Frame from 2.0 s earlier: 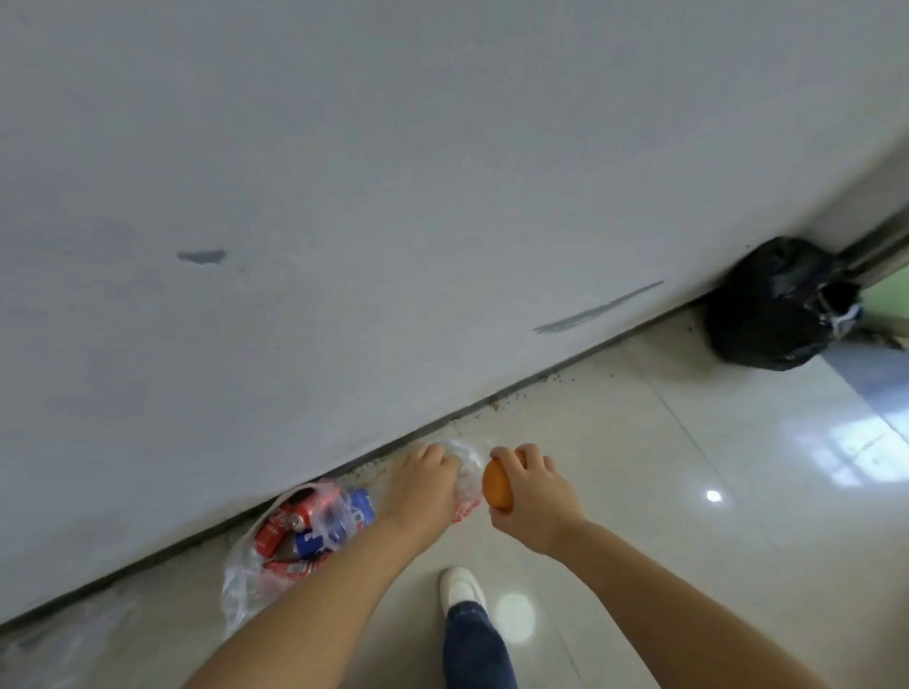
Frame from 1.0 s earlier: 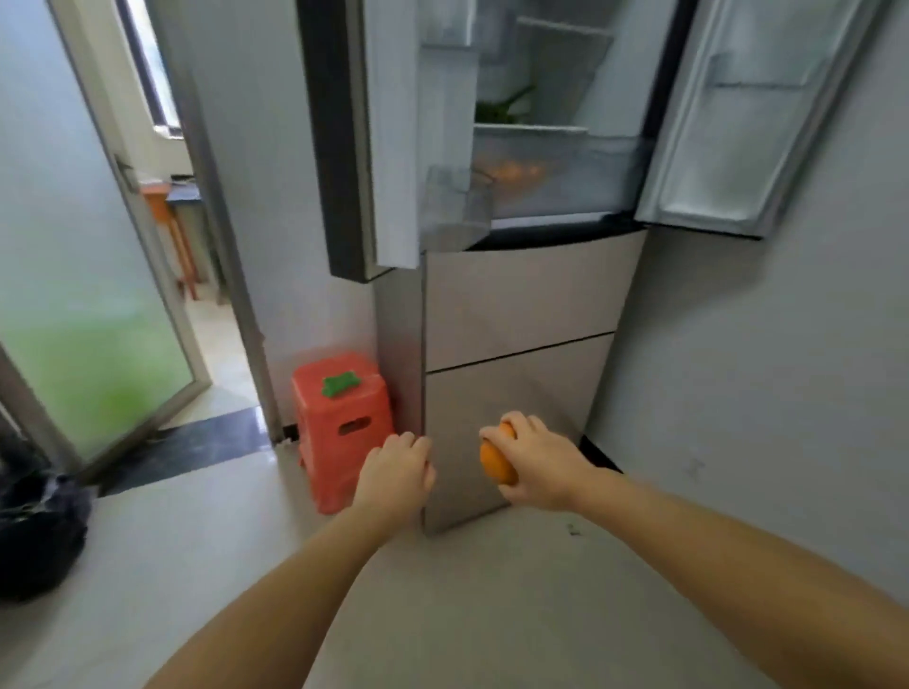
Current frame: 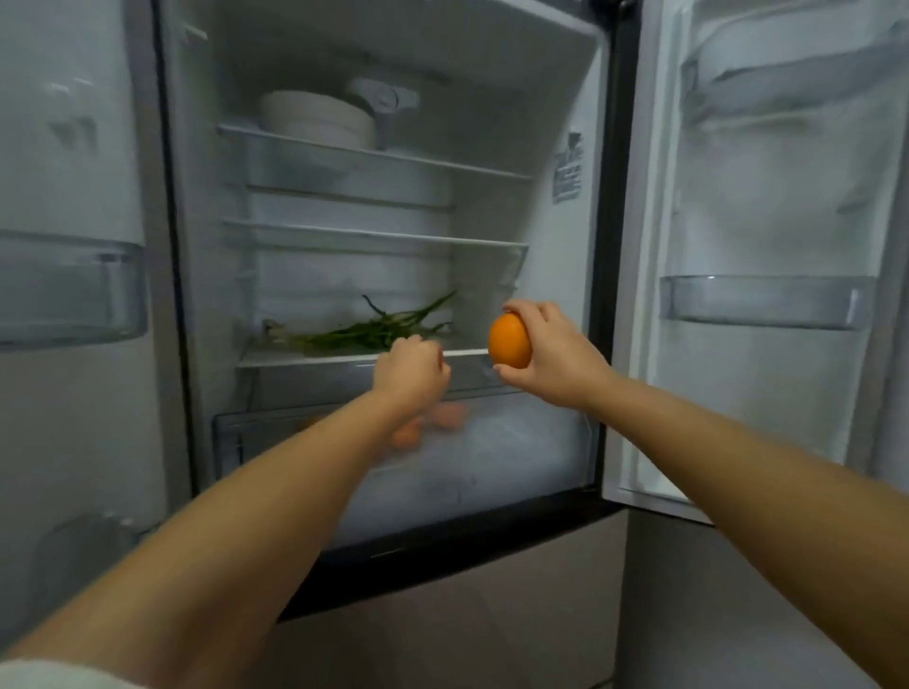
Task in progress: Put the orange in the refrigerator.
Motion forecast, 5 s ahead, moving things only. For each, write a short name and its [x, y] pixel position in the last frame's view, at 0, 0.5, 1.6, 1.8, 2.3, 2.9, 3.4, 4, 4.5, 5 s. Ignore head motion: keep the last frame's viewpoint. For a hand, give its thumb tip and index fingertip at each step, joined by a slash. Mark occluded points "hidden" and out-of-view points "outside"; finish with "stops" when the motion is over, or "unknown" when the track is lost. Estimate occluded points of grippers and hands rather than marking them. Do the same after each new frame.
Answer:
orange: [511, 341] [414, 411] [425, 395] [425, 395] [425, 395] [425, 395] [425, 395] [425, 395] hidden hidden
clear plastic fridge drawer: [412, 466] [412, 466] [452, 441] [444, 435] [421, 407] [407, 396] [421, 391] [479, 418] [479, 418] hidden
left hand: [444, 359]/[435, 363] [427, 379]/[410, 399] [425, 380]/[408, 416] [433, 358]/[410, 382] [402, 349]/[389, 330] [387, 349]/[381, 341] [415, 349]/[403, 349] [383, 610]/[353, 638] unknown
right hand: [491, 370]/[501, 308] [437, 430]/[422, 416] [488, 377]/[492, 401] [474, 357]/[481, 378] [445, 348]/[435, 322] [426, 348]/[417, 338] [461, 374]/[449, 356] [433, 585]/[410, 571] unknown

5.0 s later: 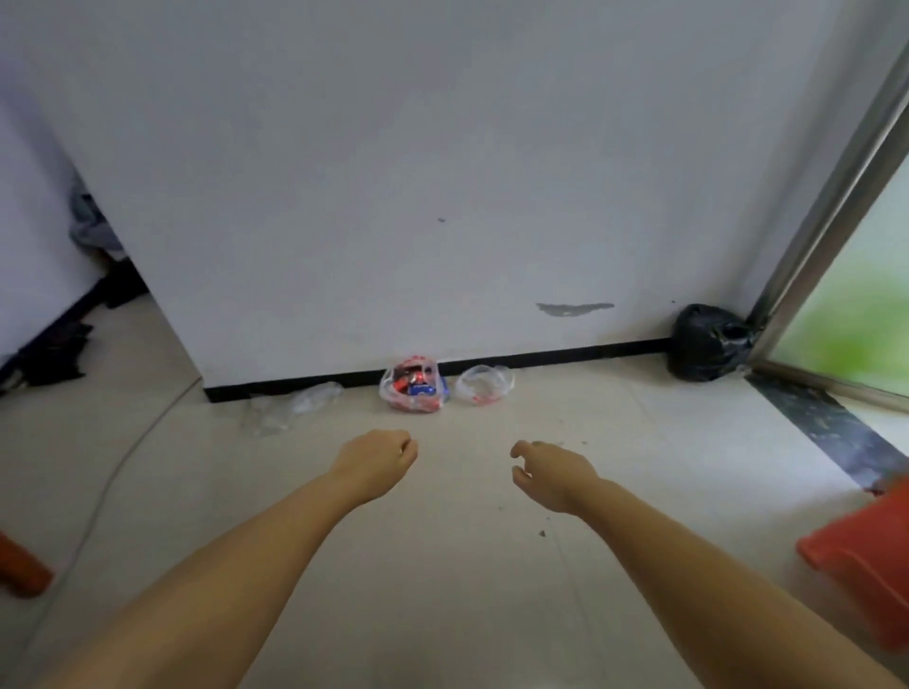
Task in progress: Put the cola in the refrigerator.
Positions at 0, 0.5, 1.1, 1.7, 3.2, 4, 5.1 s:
left hand: [412, 439]/[399, 461] [389, 347]/[382, 360] [363, 290]/[356, 291] [401, 348]/[400, 355] [393, 401]/[389, 400] [398, 388]/[397, 397] [414, 392]/[405, 384]
right hand: [513, 462]/[512, 446] [459, 356]/[461, 354] [414, 296]/[416, 299] [424, 344]/[421, 348] [429, 382]/[426, 372] [434, 382]/[433, 386] [421, 383]/[425, 382]

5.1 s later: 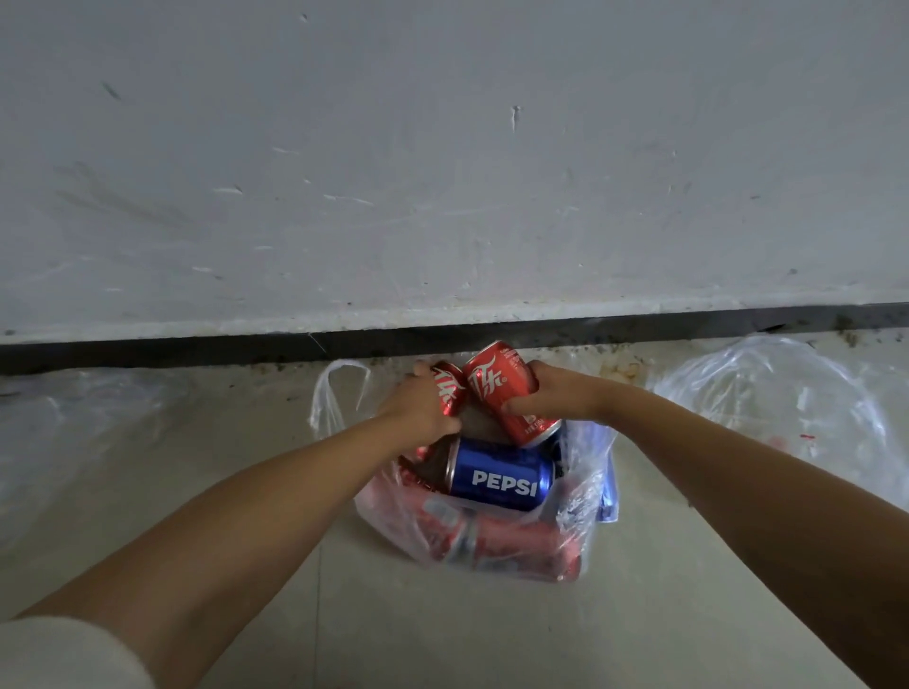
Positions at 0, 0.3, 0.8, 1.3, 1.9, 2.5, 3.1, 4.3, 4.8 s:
red cola can: [510, 393] [498, 380] hidden hidden hidden hidden hidden hidden hidden
right hand: [499, 411]/[505, 377] [463, 400]/[484, 361] unknown

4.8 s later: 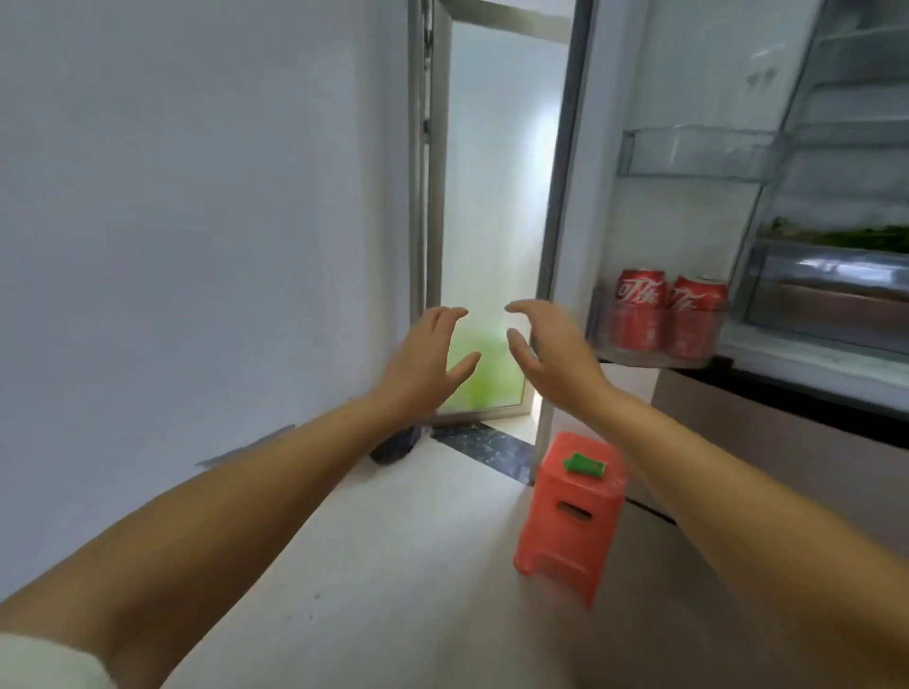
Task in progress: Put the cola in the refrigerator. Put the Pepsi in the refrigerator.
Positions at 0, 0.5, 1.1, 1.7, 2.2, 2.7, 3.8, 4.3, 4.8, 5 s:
left hand: [477, 351]/[464, 312] outside outside outside outside outside outside outside/[18, 686] outside outside
right hand: [510, 333]/[508, 312] [90, 554]/[107, 529] outside outside outside outside [47, 667]/[56, 670] [38, 674]/[48, 647] [66, 665]/[68, 657] [72, 684]/outside

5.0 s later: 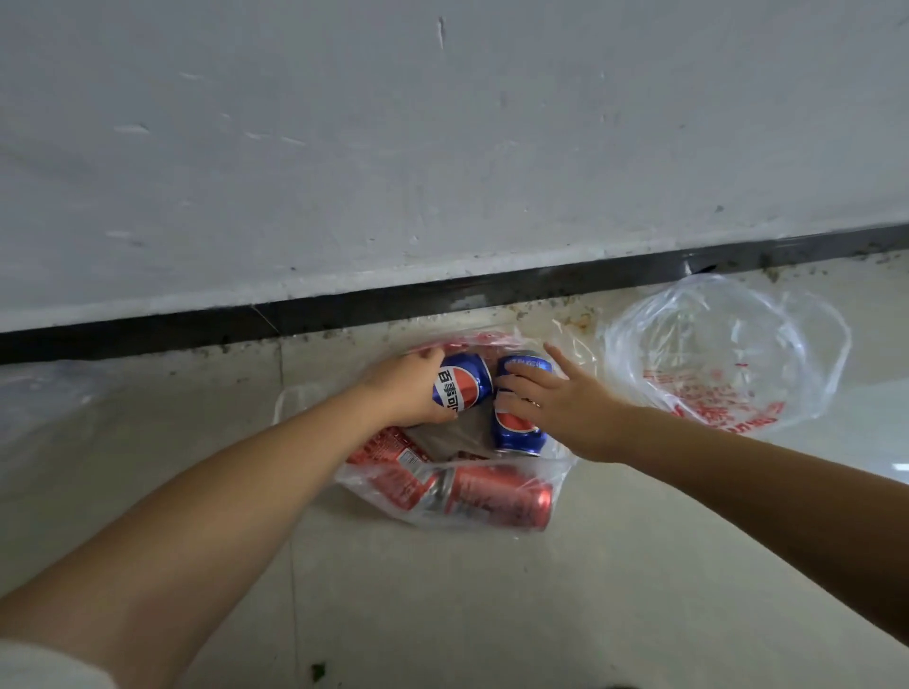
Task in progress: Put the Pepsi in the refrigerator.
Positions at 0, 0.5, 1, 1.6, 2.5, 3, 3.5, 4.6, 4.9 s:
blue Pepsi can: [521, 403] [523, 384] hidden hidden hidden hidden hidden hidden hidden
right hand: [557, 425]/[500, 396] [509, 418]/[514, 339] unknown

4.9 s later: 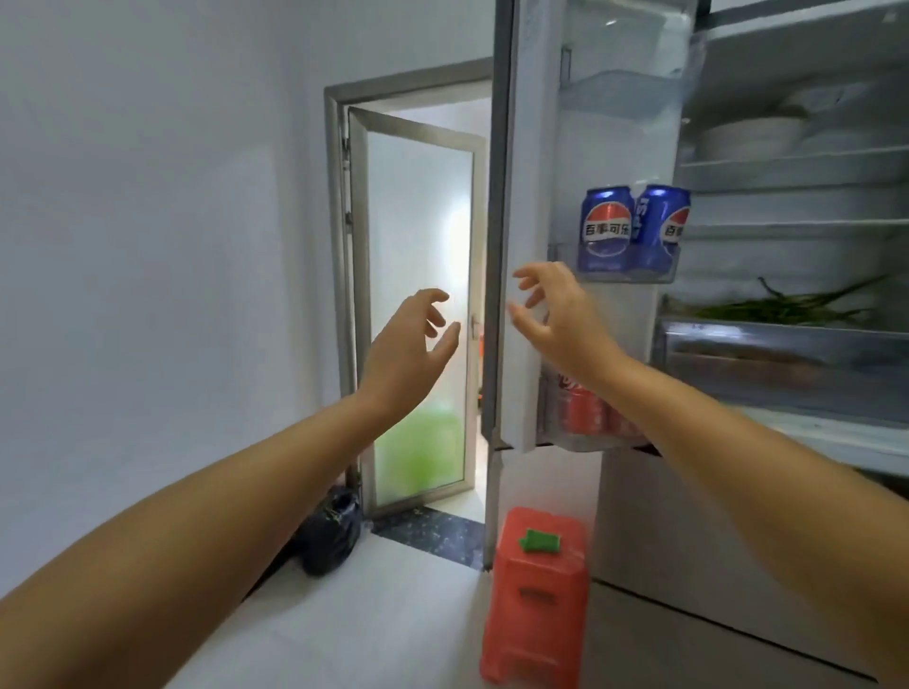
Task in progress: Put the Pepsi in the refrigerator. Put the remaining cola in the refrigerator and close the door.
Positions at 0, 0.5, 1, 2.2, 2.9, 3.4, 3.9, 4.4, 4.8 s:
left hand: [457, 322]/[448, 296] outside outside outside outside outside outside outside outside
right hand: [507, 302]/[514, 278] [14, 625]/[33, 584] outside outside outside outside outside outside outside

